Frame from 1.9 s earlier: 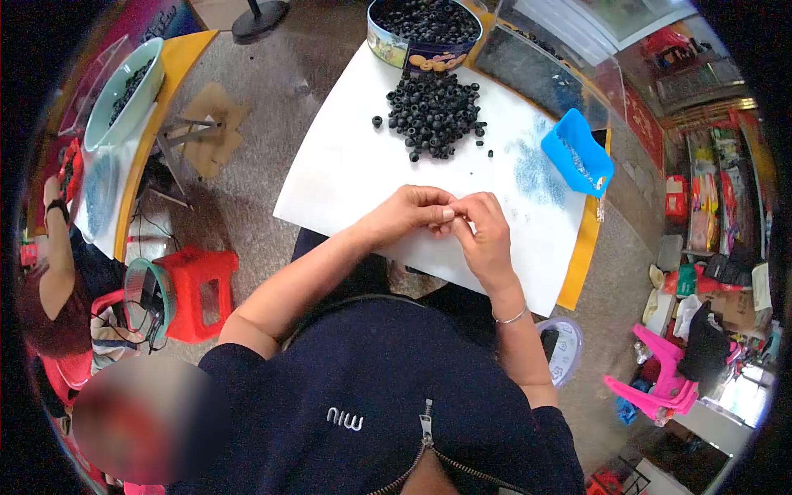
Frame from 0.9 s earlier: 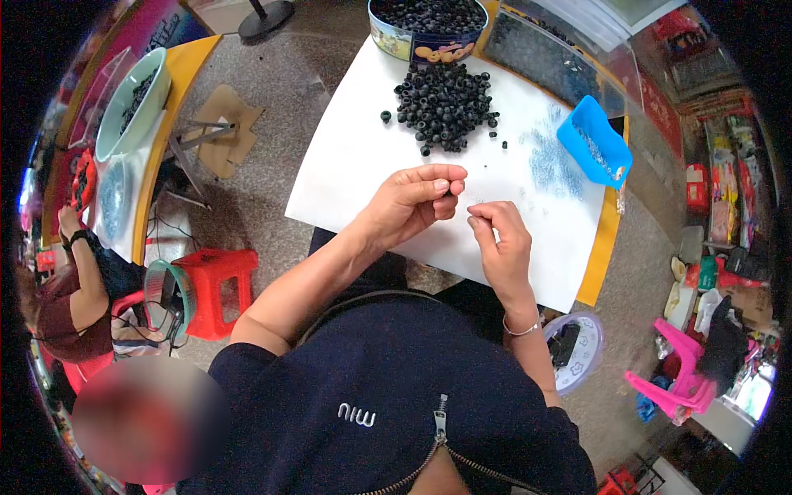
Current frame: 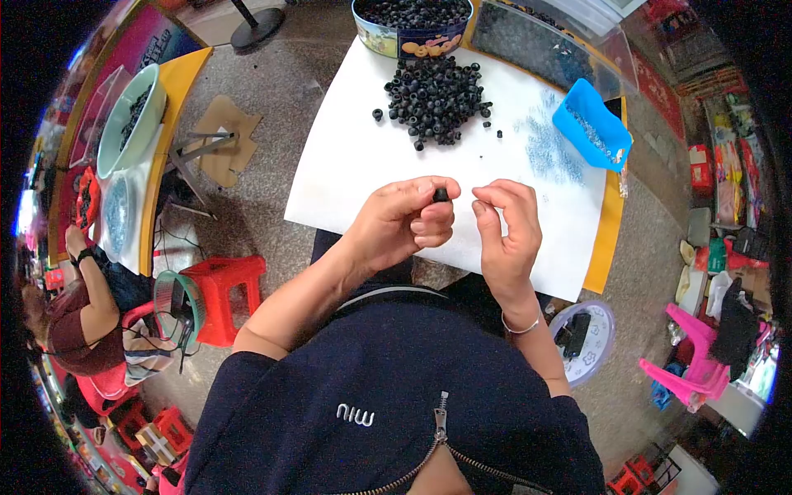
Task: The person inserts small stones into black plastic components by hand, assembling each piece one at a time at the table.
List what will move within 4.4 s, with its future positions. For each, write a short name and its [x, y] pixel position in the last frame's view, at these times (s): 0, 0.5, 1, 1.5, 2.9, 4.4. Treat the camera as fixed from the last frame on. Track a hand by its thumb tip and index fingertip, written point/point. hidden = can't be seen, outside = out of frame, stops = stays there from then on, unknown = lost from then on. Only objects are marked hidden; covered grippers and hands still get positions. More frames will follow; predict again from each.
black round plastic component: [441, 194] [432, 211] [438, 183] [458, 192] hidden hidden
black round plastic component: [418, 146] [418, 146] [418, 146] [418, 146] [418, 146] [467, 198]
left hand: [427, 180]/[457, 192] [421, 188]/[448, 206] [422, 169]/[461, 177] [444, 177]/[475, 187] [397, 155]/[398, 154] [456, 196]/[471, 191]
right hand: [479, 204]/[480, 194] [481, 210]/[480, 199] [475, 206]/[481, 185] [462, 203]/[463, 183] [561, 77]/[563, 68] [491, 207]/[485, 201]

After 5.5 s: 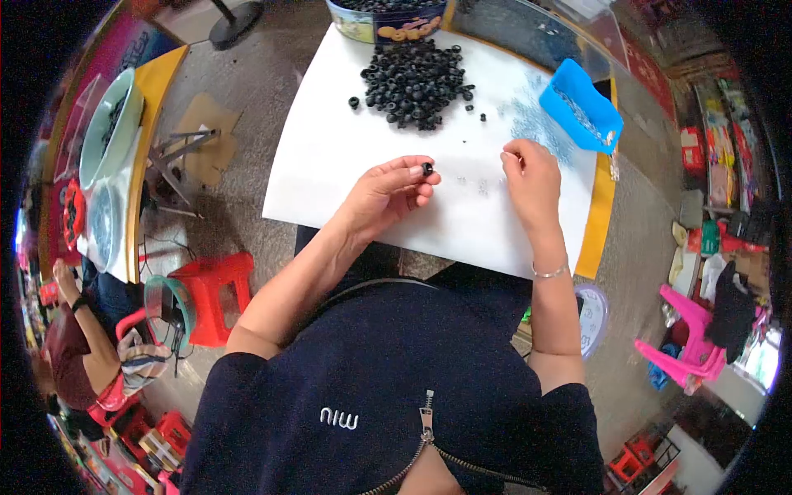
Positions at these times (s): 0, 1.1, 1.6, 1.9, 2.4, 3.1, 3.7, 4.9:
black round plastic component: [427, 168] [428, 169] [428, 169] [430, 173] [435, 183] [437, 196] [443, 186] hidden
small black plastic insert: [483, 118] [481, 116] [453, 142] [433, 170] hidden hidden hidden hidden
left hand: [417, 168]/[429, 163] [419, 169]/[431, 162] [419, 170]/[432, 164] [420, 170]/[432, 168] [428, 176]/[438, 175] [435, 183]/[447, 187] [435, 177]/[449, 176] [351, 108]/[352, 103]
right hand: [506, 156]/[507, 156] [482, 121]/[486, 117] [462, 145]/[455, 142] [441, 177]/[435, 165] [439, 192]/[441, 175] [443, 208]/[449, 187] [448, 197]/[448, 176] [502, 200]/[502, 194]

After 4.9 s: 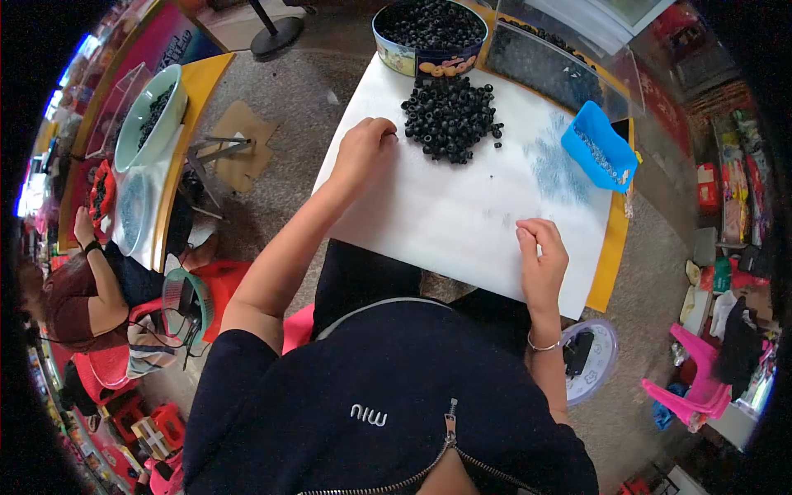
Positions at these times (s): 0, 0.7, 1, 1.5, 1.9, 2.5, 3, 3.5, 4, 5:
black round plastic component: [389, 132] [451, 208] [456, 210] [462, 212] [466, 216] [471, 210] [476, 205] [481, 196] [477, 197] [468, 199]
left hand: [392, 137]/[392, 132] [448, 198]/[450, 201] [449, 202]/[456, 202] [458, 207]/[461, 206] [464, 210]/[465, 212] [468, 206]/[469, 203] [472, 202]/[474, 200] [475, 194]/[479, 190] [477, 203]/[480, 195] [464, 192]/[474, 196]
right hand: [522, 232]/[522, 227] [457, 213]/[462, 209] [467, 217]/[470, 213] [482, 215]/[487, 213] [472, 225]/[478, 221] [482, 217]/[483, 212] [486, 212]/[490, 209] [487, 203]/[491, 203] [483, 205]/[486, 216] [480, 213]/[489, 212]

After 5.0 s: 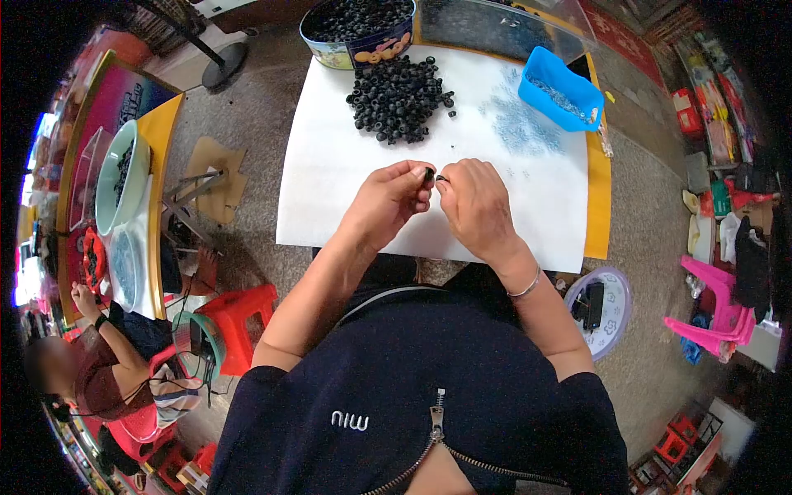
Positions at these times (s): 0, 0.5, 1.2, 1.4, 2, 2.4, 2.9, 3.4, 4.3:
small black plastic insert: [441, 178] [461, 153] [461, 153] [461, 153] [461, 153] [461, 153] [457, 153] [449, 161] [432, 179]
left hand: [421, 168]/[434, 170] [408, 174]/[418, 175] [413, 181]/[423, 179] [417, 183]/[429, 181] [426, 187]/[439, 182] [423, 181]/[433, 177] [417, 173]/[428, 170] [411, 172]/[425, 169] [421, 178]/[432, 176]
right hand: [442, 185]/[450, 182] [473, 155]/[473, 145] [455, 184]/[456, 178] [457, 180]/[457, 176] [437, 187]/[438, 181] [438, 198]/[430, 179] [462, 155]/[457, 147] [472, 147]/[468, 139] [438, 185]/[429, 170]

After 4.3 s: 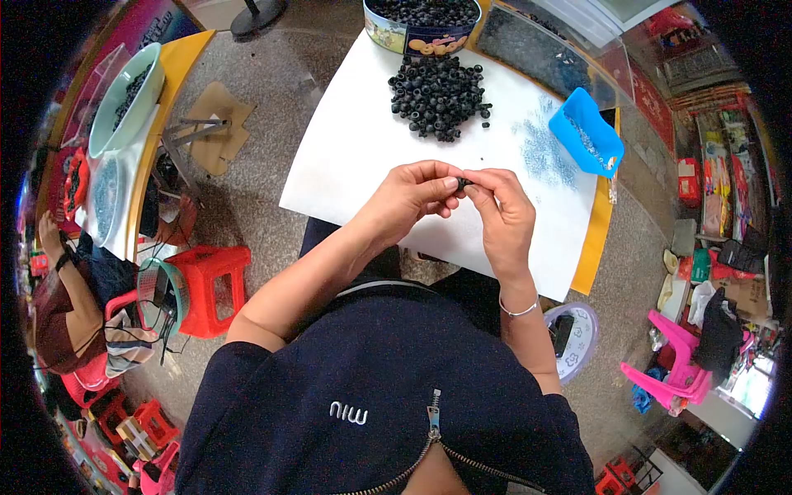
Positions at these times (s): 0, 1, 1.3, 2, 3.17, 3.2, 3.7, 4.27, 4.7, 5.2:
black round plastic component: [460, 183] [460, 198] [457, 188] [449, 160] hidden hidden hidden hidden hidden hidden
left hand: [453, 178]/[462, 179] [457, 189]/[465, 196] [442, 162]/[457, 166] [437, 146]/[464, 148] [444, 165]/[455, 166] [440, 165]/[451, 166] [427, 167]/[439, 167] [427, 166]/[438, 165] [442, 156]/[454, 158] [437, 165]/[452, 163]
right hand: [470, 189]/[466, 173] [464, 207]/[466, 195] [474, 203]/[475, 194] unknown

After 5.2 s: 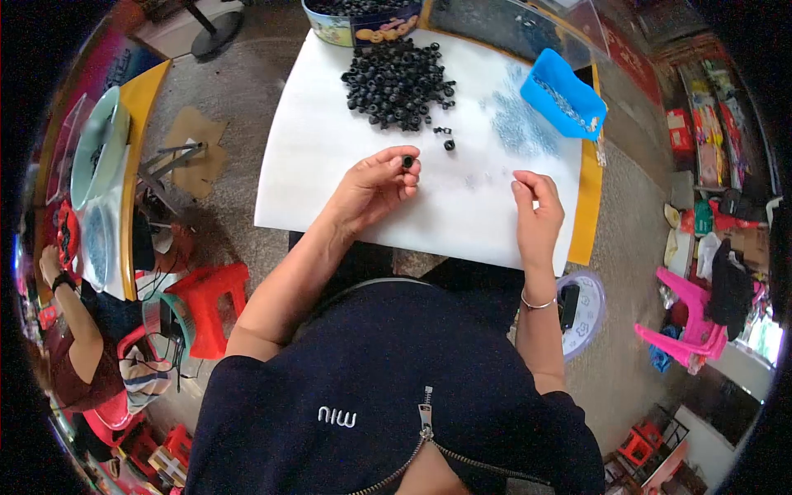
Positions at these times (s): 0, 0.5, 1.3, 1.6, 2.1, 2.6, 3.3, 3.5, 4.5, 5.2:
black round plastic component: [407, 161] [414, 169] [423, 175] [427, 185] [419, 171] [415, 161] [417, 165] [421, 166] hidden [404, 151]
small black plastic insert: [447, 131] [447, 131] [447, 131] [447, 131] [447, 131] [432, 155] [423, 168] hidden hidden hidden
left hand: [399, 157]/[416, 152] [406, 166]/[421, 160] [418, 174]/[431, 169] [422, 183]/[435, 181] [411, 170]/[428, 163] [406, 160]/[421, 154] [411, 164]/[424, 159] [414, 165]/[427, 160] [413, 157]/[428, 159] [388, 142]/[421, 134]
right hand: [517, 187]/[517, 178] [479, 186]/[481, 180] [434, 182]/[438, 178] [432, 187]/[441, 183] [454, 131]/[457, 126] [436, 157]/[435, 150] [422, 174]/[426, 165] [428, 172]/[429, 163] [438, 184]/[438, 174] [442, 172]/[444, 161]

